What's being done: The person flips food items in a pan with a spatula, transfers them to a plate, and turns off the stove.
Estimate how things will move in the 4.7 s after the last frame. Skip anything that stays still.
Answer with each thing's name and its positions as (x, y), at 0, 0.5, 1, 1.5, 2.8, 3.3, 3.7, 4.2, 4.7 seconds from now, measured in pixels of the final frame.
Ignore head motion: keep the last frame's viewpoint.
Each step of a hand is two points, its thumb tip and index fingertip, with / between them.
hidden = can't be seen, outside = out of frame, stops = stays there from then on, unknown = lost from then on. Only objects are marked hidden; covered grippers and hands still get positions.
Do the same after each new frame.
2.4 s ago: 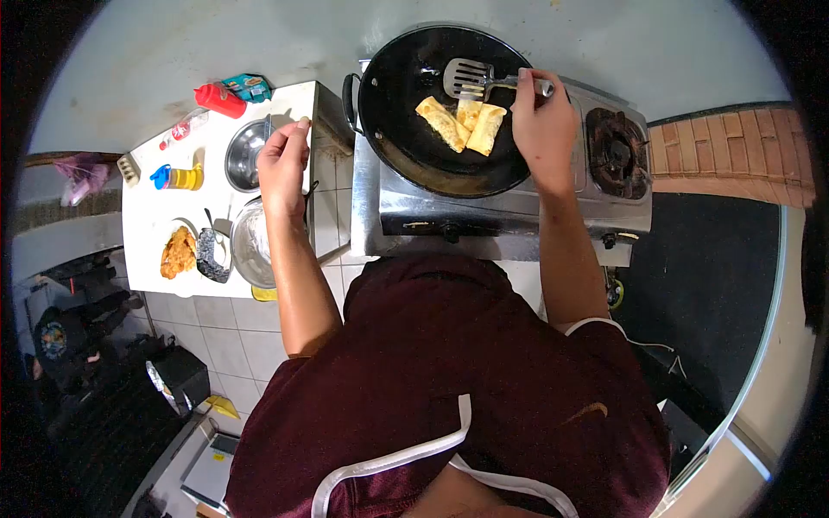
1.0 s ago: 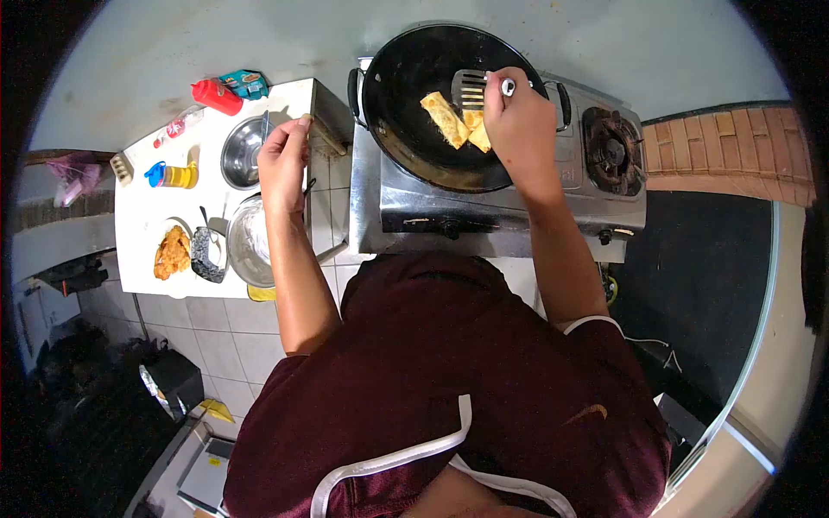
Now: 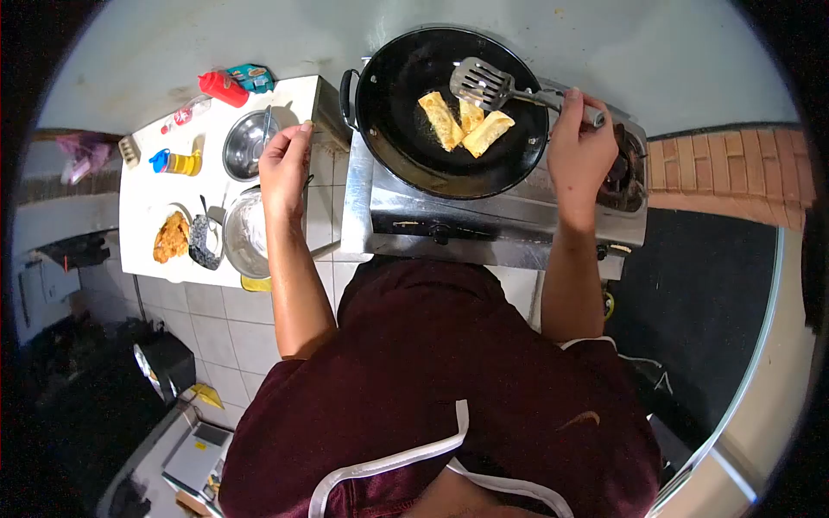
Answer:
slotted metal spatula: (516, 93) (474, 60) (227, 141) (225, 148) (232, 166) (257, 147) (511, 129) (541, 125) (508, 137)
left hand: (307, 122)/(311, 126) (267, 194)/(273, 196) (183, 254)/(189, 254) (172, 257)/(178, 257) (173, 251)/(179, 251) (198, 213)/(205, 215) (270, 169)/(276, 171) (311, 158)/(315, 163) (307, 125)/(312, 130)
right hand: (569, 91)/(568, 99) (565, 73)/(551, 69) (247, 146)/(252, 128) (244, 170)/(243, 153) (250, 184)/(248, 166) (303, 186)/(311, 159) (559, 172)/(559, 157) (555, 135)/(558, 126) (532, 156)/(536, 145)

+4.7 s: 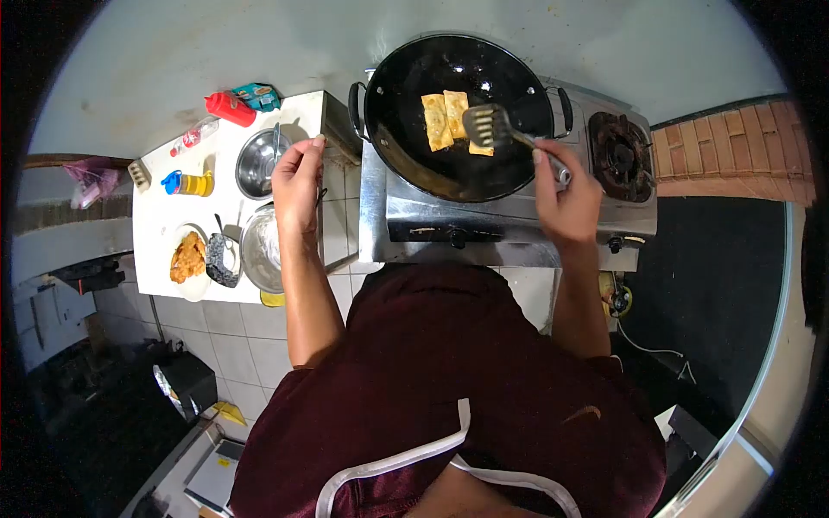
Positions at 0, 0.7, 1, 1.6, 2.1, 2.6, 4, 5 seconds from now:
slotted metal spatula: (516, 136) (510, 122) (512, 113) (488, 136) (498, 135) (522, 127) (489, 120) (513, 112)
fried spring roll: (482, 135) (470, 85) (469, 87) (469, 87) (469, 87) (469, 87) (469, 87) (472, 103)
right hand: (541, 152)/(544, 141) (529, 136)/(531, 129) (535, 137)/(538, 130) (499, 159)/(503, 145) (549, 147)/(547, 147) (559, 147)/(558, 142) (512, 155)/(514, 142) (535, 139)/(538, 128)

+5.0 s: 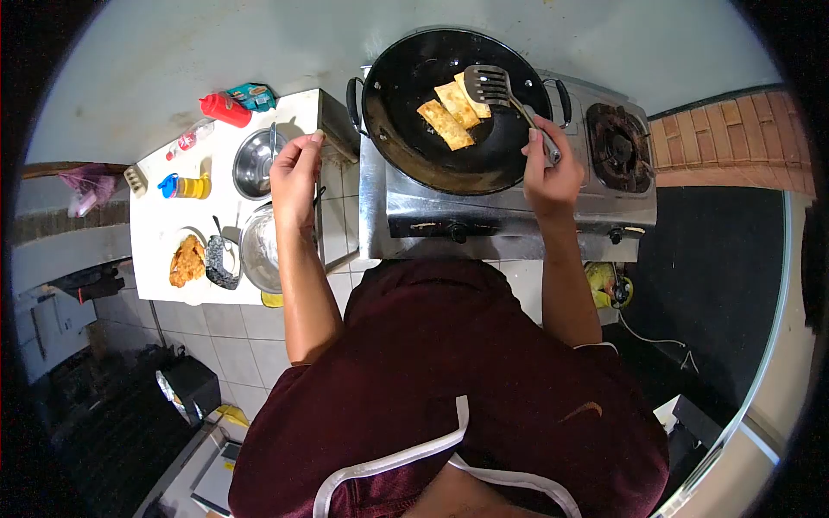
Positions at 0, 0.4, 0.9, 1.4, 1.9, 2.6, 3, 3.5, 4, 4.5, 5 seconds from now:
slotted metal spatula: (513, 104) (504, 105) (503, 111) (501, 116) (499, 116) (484, 132) (534, 98) (514, 94) (514, 94) (513, 100) (492, 134)
fried spring roll: (456, 105) (456, 105) (442, 113) (436, 119) (431, 108) (432, 114) (452, 114) stops
fried spring roll: (473, 96) (470, 102) (457, 93) (457, 93) (457, 93) (457, 93) (457, 93) (462, 102) (461, 98) (447, 96) (439, 103)
right hand: (535, 131)/(538, 119) (525, 125)/(528, 115) (539, 94)/(542, 102) (540, 96)/(542, 106) (542, 114)/(541, 116) (519, 158)/(520, 148) (552, 123)/(557, 116) (545, 70)/(549, 75) (557, 70)/(560, 78) (564, 87)/(560, 93) (529, 160)/(532, 150)

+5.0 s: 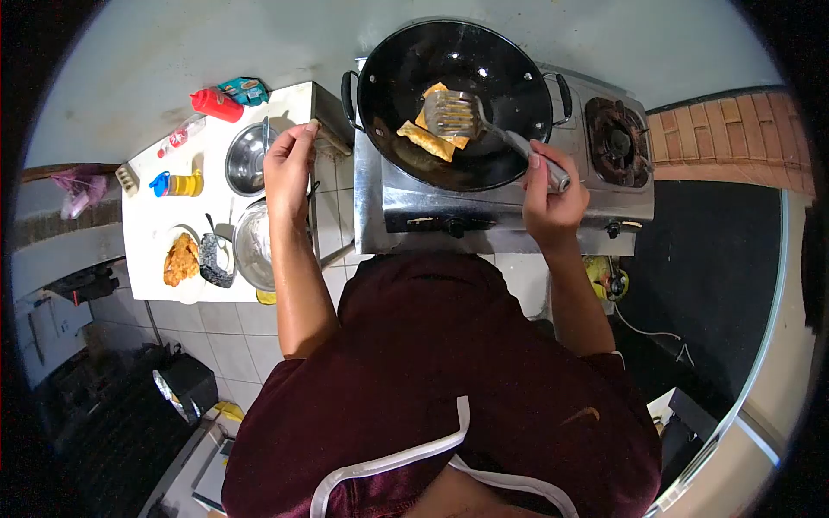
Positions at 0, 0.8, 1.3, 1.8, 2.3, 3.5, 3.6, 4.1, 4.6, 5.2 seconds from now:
slotted metal spatula: (492, 129) (481, 126) (520, 115) (534, 74) (518, 72) (497, 135) (493, 139) stops
fried spring roll: (425, 141) (444, 122) (444, 128) (444, 128) (444, 128) (437, 145) (434, 148) (434, 148) (428, 153) (420, 153)
fried spring roll: (449, 135) (449, 135) (449, 135) (449, 135) (449, 135) (449, 135) (449, 135) (437, 119) stops
fried spring roll: (443, 100) (464, 105) stops
right hand: (530, 156)/(533, 146) (499, 153)/(506, 140) (551, 144)/(554, 129) (560, 81)/(563, 76) (551, 57)/(551, 57) (557, 131)/(548, 124) (548, 152)/(541, 142) (544, 158)/(538, 148) (548, 157)/(541, 150) (548, 140)/(538, 138)

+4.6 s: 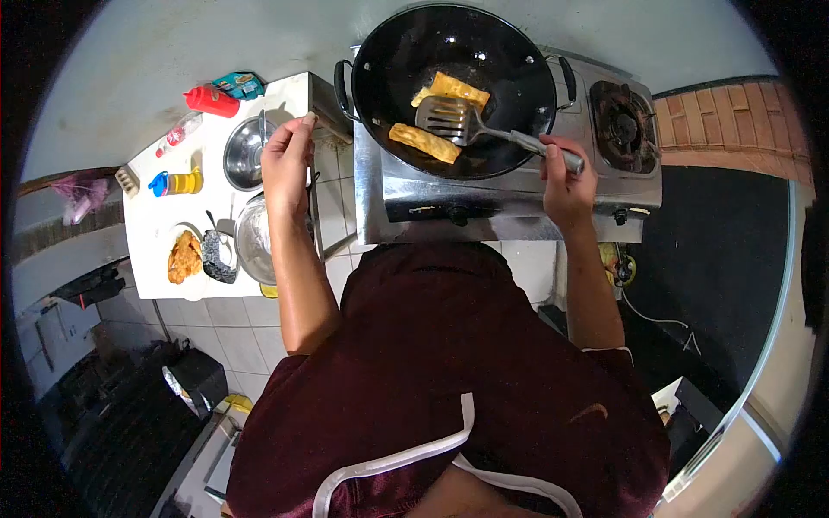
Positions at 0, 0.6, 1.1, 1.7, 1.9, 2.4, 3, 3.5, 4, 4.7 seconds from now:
fried spring roll: (433, 104) (438, 103) (441, 106) (442, 104) (441, 104) (439, 104) (442, 104) (443, 106) stops
right hand: (552, 144)/(545, 136) (552, 126)/(542, 124) (548, 123)/(538, 120) (545, 127)/(537, 123) (541, 128)/(534, 125) (544, 135)/(538, 130) (543, 137)/(537, 133) (542, 138)/(537, 135) (539, 136)/(533, 133) (541, 151)/(536, 144)

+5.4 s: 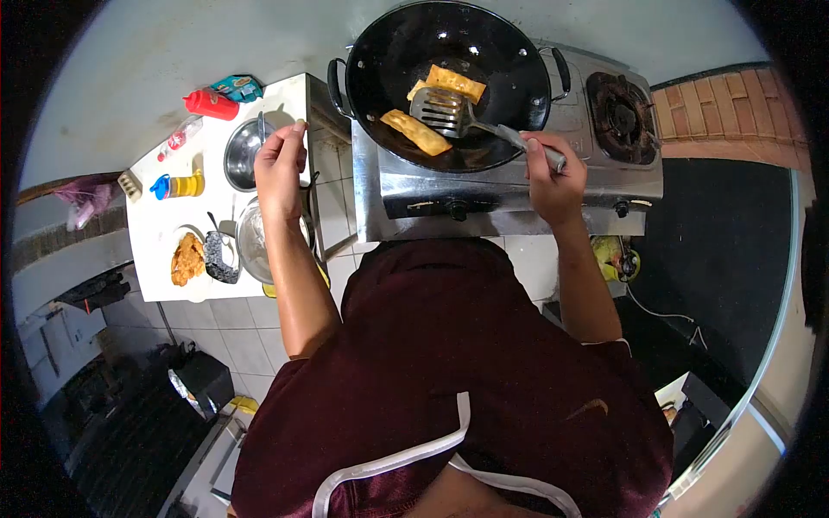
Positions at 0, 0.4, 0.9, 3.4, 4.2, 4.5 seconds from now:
slotted metal spatula: (482, 126) (475, 128) (478, 123) (465, 128) (473, 130) (475, 134)
fried spring roll: (416, 132) (411, 131) (413, 131) (395, 121) (410, 130) (409, 132)
right hand: (532, 141)/(527, 137) (530, 142)/(519, 137) (535, 138)/(526, 138) (519, 153)/(509, 149) (525, 157)/(515, 153) (529, 157)/(519, 152)

